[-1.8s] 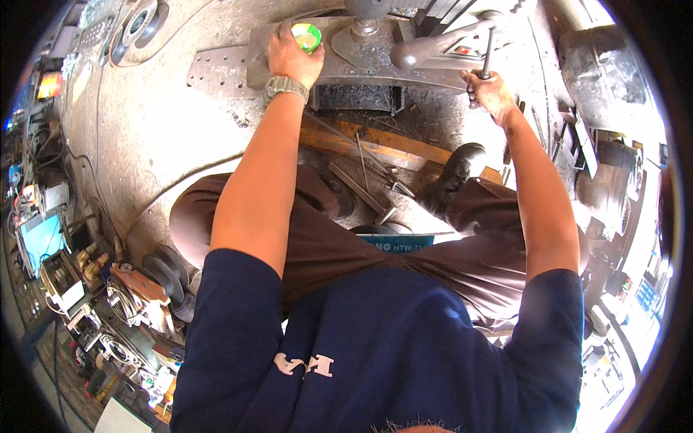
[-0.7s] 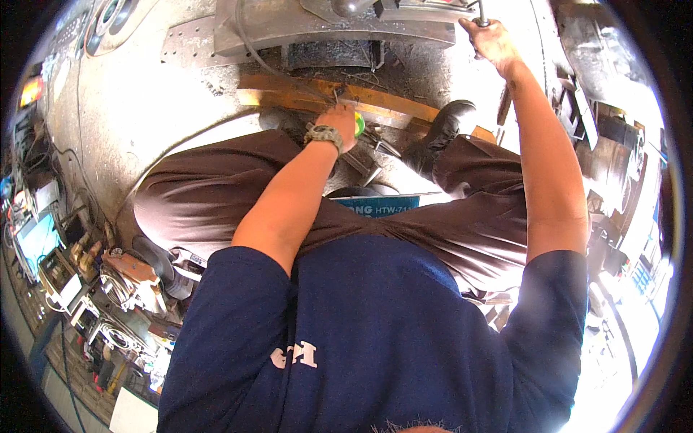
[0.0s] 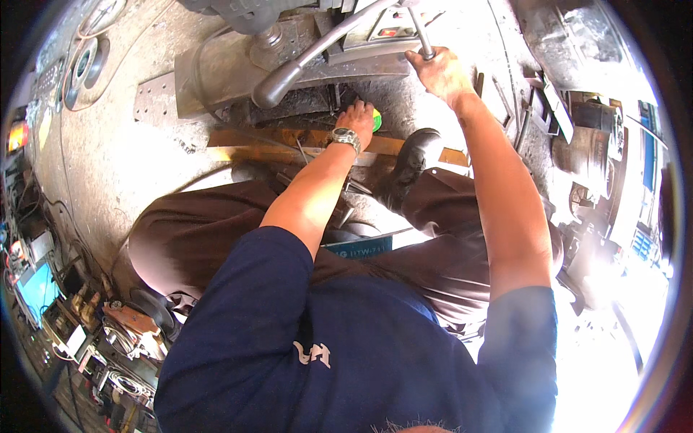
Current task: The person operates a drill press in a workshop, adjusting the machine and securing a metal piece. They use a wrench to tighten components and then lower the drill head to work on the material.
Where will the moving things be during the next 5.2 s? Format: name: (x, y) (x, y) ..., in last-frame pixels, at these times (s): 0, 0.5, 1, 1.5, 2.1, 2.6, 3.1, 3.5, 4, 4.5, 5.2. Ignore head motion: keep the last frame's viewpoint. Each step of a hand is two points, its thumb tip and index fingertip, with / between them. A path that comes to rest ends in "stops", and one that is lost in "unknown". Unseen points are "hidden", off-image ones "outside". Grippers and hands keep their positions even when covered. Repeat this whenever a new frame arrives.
orange and grey magnetic drill press: (314, 19) (314, 19) (314, 19) (314, 19) (314, 19) (322, 0) (328, 8) (326, 3) outside outside (322, 7)
left hand: (367, 121)/(367, 111) (368, 120)/(369, 105) (370, 116)/(373, 101) (371, 117)/(376, 98) (331, 95)/(333, 96) (242, 21)/(286, 25) (218, 13)/(268, 15) (205, 14)/(262, 16) (209, 15)/(260, 16) (210, 8)/(259, 11) (215, 11)/(269, 15)
right hand: (405, 54)/(417, 61) (407, 54)/(418, 63) (410, 56)/(420, 66) (412, 53)/(424, 70) (408, 47)/(416, 57) (403, 36)/(412, 49) (394, 42)/(404, 52) (392, 44)/(406, 49) (390, 52)/(406, 54) (397, 16)/(407, 11) (390, 34)/(398, 30)

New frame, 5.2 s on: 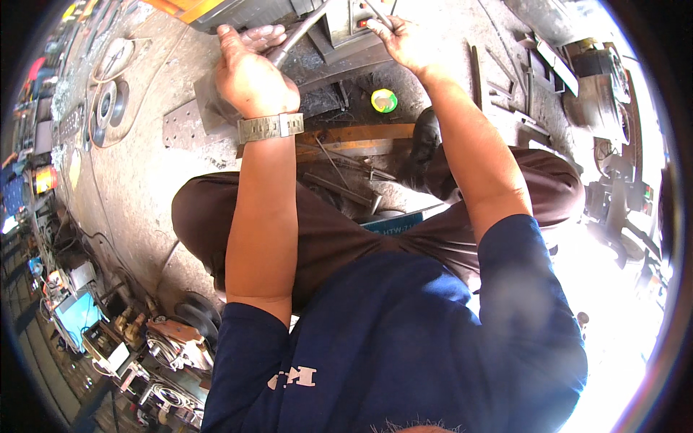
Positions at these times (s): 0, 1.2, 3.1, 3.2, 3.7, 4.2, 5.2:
orange and grey magnetic drill press: (290, 13) (312, 38) (295, 8) (293, 5) outside outside outside
left hand: (217, 33)/(258, 29) (302, 148)/(290, 147) (330, 173)/(327, 173) (306, 154)/(303, 156) (220, 41)/(249, 39) (198, 25)/(221, 22) (219, 26)/(243, 22)
right hand: (368, 25)/(377, 21) (379, 20)/(392, 30) (379, 29)/(384, 32) (378, 29)/(384, 31) (363, 36)/(371, 42) (373, 34)/(403, 28) outside

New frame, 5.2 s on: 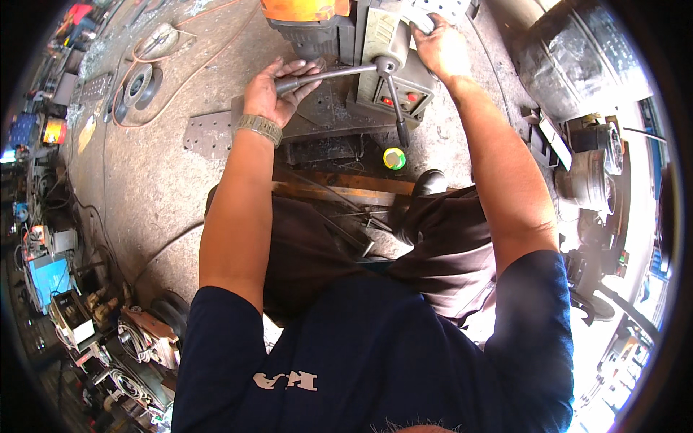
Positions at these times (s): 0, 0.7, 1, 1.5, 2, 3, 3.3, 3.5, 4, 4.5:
orange and grey magnetic drill press: (341, 41) (347, 33) (343, 32) (354, 23) (356, 39) (359, 38) (355, 35) (353, 35) (370, 31) (347, 39)
left hand: (279, 60)/(301, 63) (297, 61)/(312, 79) (290, 58)/(314, 73) (326, 46)/(365, 64) (257, 57)/(278, 68) (289, 29)/outside (310, 47)/(289, 7) (304, 28)/(291, 0) (323, 10)/outside (266, 26)/outside
right hand: (411, 23)/(430, 15) (427, 77)/(451, 72) (422, 62)/(453, 56) (387, 83)/(397, 82) (409, 83)/(430, 65) (392, 81)/(421, 55) (386, 75)/(414, 55) (381, 72)/(412, 51) (389, 73)/(421, 56) (367, 78)/(401, 62)

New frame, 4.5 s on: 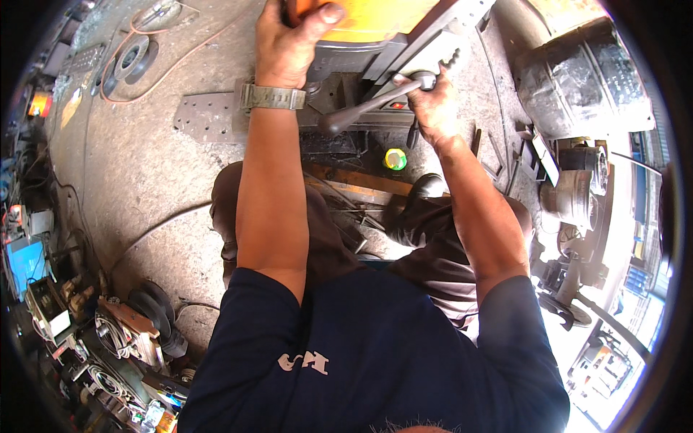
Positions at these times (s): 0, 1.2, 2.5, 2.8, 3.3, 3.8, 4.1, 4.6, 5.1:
orange and grey magnetic drill press: (390, 38) (225, 76) (231, 74) (242, 90) (240, 88) (242, 87) (275, 74) (361, 47) (378, 47)
left hand: (335, 6)/outside (119, 117)/(142, 81) (142, 135)/(157, 94) (179, 160)/(187, 123) (273, 162)/(214, 132) (286, 145)/(225, 115) (329, 126)/(259, 92) (402, 119)/(283, 49) (391, 136)/(302, 39)
right hand: (394, 79)/(425, 68) (287, 90)/(317, 47) (320, 56)/(304, 23) (335, 53)/(319, 31) (301, 35)/(289, 29) (283, 24)/(274, 22) (303, 21)/(292, 17) (368, 37)/(353, 25) (391, 54)/(374, 37)

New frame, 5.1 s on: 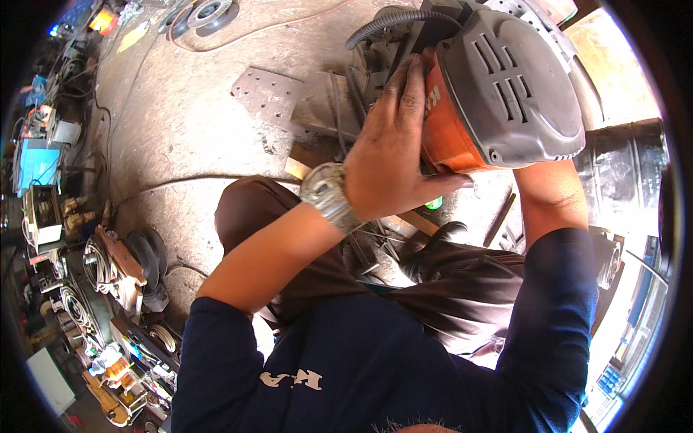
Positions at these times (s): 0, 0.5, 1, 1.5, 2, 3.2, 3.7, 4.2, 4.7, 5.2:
orange and grey magnetic drill press: (466, 95) (465, 109) (455, 125) (456, 114) (466, 107) (424, 61) (419, 70) (411, 57) (396, 57) (377, 58)
left hand: (456, 182)/(417, 66) outside (444, 9)/(443, 9) outside outside outside outside outside outside outside
right hand: (469, 103)/(458, 81) (461, 97)/(449, 73) (434, 73)/(418, 50) (415, 52)/(395, 30) (503, 117)/(483, 60) (548, 68)/(535, 50) (533, 79)/(536, 52) (537, 33)/(533, 12) (509, 26)/(510, 22) (509, 1)/outside

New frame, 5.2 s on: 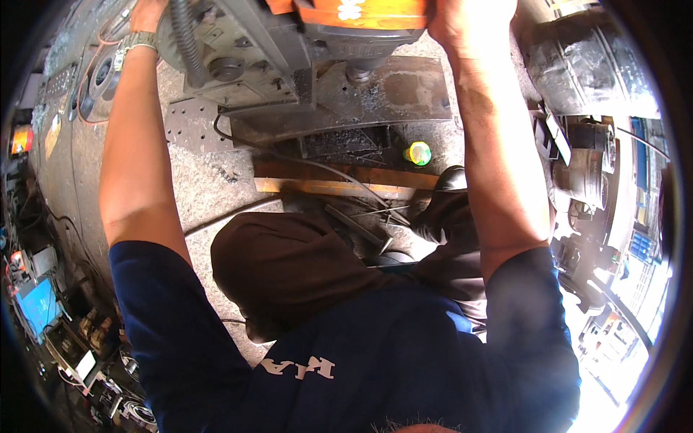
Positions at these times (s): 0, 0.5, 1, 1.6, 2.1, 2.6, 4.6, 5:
orange and grey magnetic drill press: (298, 38) (306, 33) (309, 38) (318, 42) (306, 48) (309, 52) (292, 60) (292, 56)
left hand: outside (198, 4)/outside outside (208, 5)/outside (196, 16)/(194, 6) (201, 12)/(199, 1) (197, 30)/(193, 15) (201, 33)/(198, 16)

